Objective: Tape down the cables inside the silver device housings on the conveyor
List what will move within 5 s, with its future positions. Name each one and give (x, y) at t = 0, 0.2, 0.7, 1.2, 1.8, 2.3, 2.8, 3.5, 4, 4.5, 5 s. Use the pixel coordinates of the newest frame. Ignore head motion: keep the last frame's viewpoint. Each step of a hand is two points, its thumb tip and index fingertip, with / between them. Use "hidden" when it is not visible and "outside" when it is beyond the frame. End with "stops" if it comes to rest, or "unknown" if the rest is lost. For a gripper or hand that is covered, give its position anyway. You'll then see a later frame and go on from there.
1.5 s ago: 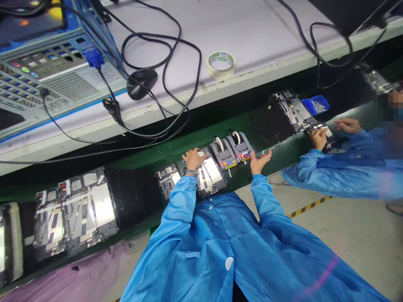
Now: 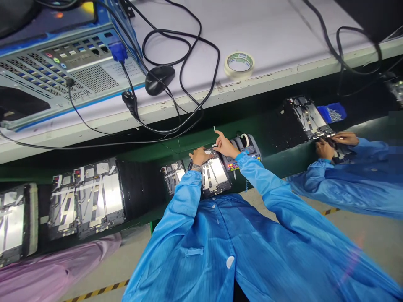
small white tape strip: (214, 128) (216, 130) (214, 128) (207, 138) (218, 129) (211, 131) (206, 133) (213, 134) (220, 130) (216, 131) (207, 139)
right hand: (216, 149)/(214, 131) (216, 153)/(216, 134) (218, 149)/(215, 132) (216, 154)/(208, 140) (218, 150)/(220, 130) (215, 153)/(213, 134) (215, 153)/(209, 135) (218, 150)/(213, 136) (217, 153)/(220, 132) (219, 149)/(215, 133) (217, 154)/(208, 140)

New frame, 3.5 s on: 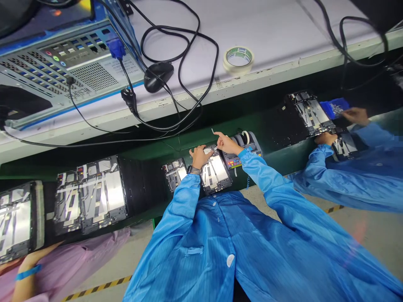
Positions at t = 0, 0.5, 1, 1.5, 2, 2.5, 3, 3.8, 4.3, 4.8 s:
small white tape strip: (213, 131) (220, 127) (216, 128) (207, 136) (208, 135) (207, 136) (205, 135) (220, 138) (205, 144) (190, 149)
left hand: (213, 150)/(208, 146) (214, 152)/(208, 146) (213, 151)/(208, 147) (214, 151)/(207, 147) (213, 151)/(207, 147) (213, 151)/(207, 147) (213, 151)/(208, 147) (213, 151)/(208, 147) (191, 152)/(190, 147) (196, 163)/(193, 158)
right hand: (218, 147)/(213, 133) (217, 150)/(220, 129) (219, 146)/(215, 130) (217, 152)/(208, 138) (216, 151)/(208, 136) (215, 152)/(208, 137) (214, 154)/(207, 136) (216, 154)/(221, 138) (208, 161)/(206, 146) (201, 160)/(192, 152)

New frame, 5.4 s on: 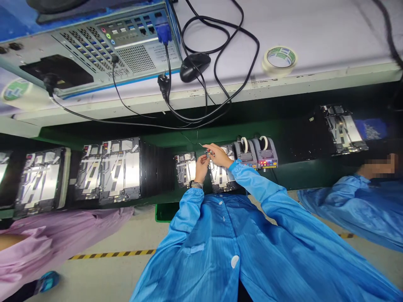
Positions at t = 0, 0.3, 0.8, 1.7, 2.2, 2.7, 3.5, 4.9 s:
small white tape strip: (201, 144) (200, 148) (199, 148) (199, 150) (201, 149) (203, 147) (204, 149) (211, 158)
right hand: (212, 155)/(203, 146) (213, 154)/(202, 150) (212, 154)/(201, 149) (213, 156)/(201, 152) (214, 155)/(203, 150) (212, 154)/(205, 150) (212, 153)/(206, 150) (216, 159)/(212, 157)

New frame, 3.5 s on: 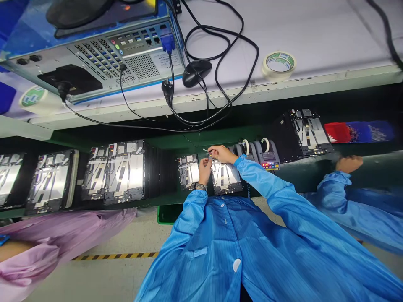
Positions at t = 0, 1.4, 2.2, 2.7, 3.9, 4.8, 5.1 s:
silver device housing: (225, 173) (225, 173) (225, 173) (225, 173) (187, 175) (188, 171) (188, 171)
small white tape strip: (205, 151) (212, 160) (212, 156) (215, 160) hidden hidden hidden
left hand: (211, 159)/(209, 159) (211, 160)/(210, 154) (212, 158)/(212, 156) (213, 157)/(214, 156) (184, 172)/(178, 172) (206, 160)/(205, 158) (204, 168)/(204, 166)
right hand: (214, 155)/(208, 153) (217, 161)/(213, 159) (217, 163)/(212, 159) (222, 167)/(215, 162) unknown

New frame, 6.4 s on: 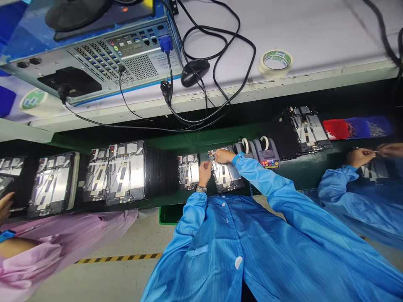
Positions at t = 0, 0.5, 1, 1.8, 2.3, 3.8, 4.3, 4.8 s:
small white tape strip: hidden hidden hidden hidden hidden (267, 170) (269, 170) (277, 172)
right hand: (217, 163)/(219, 162) (217, 164)/(218, 162) (224, 162)/(223, 161) (225, 162)/(228, 162) (225, 159)/(228, 159) (270, 179)/(272, 185) (267, 168)/(268, 171) (273, 173)/(275, 175)

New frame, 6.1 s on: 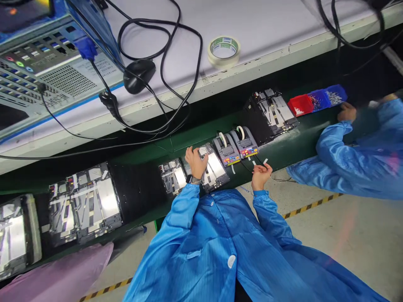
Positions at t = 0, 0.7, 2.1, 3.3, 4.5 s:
small white tape strip: (266, 161) (207, 124) (197, 137) (197, 135) (207, 133)
small white tape strip: (254, 164) (208, 137) (204, 146) (203, 147) (204, 150)
right hand: (255, 165)/(264, 164) (211, 142)/(210, 126) (210, 149)/(200, 139) (208, 152)/(200, 136) (209, 152)/(208, 134)

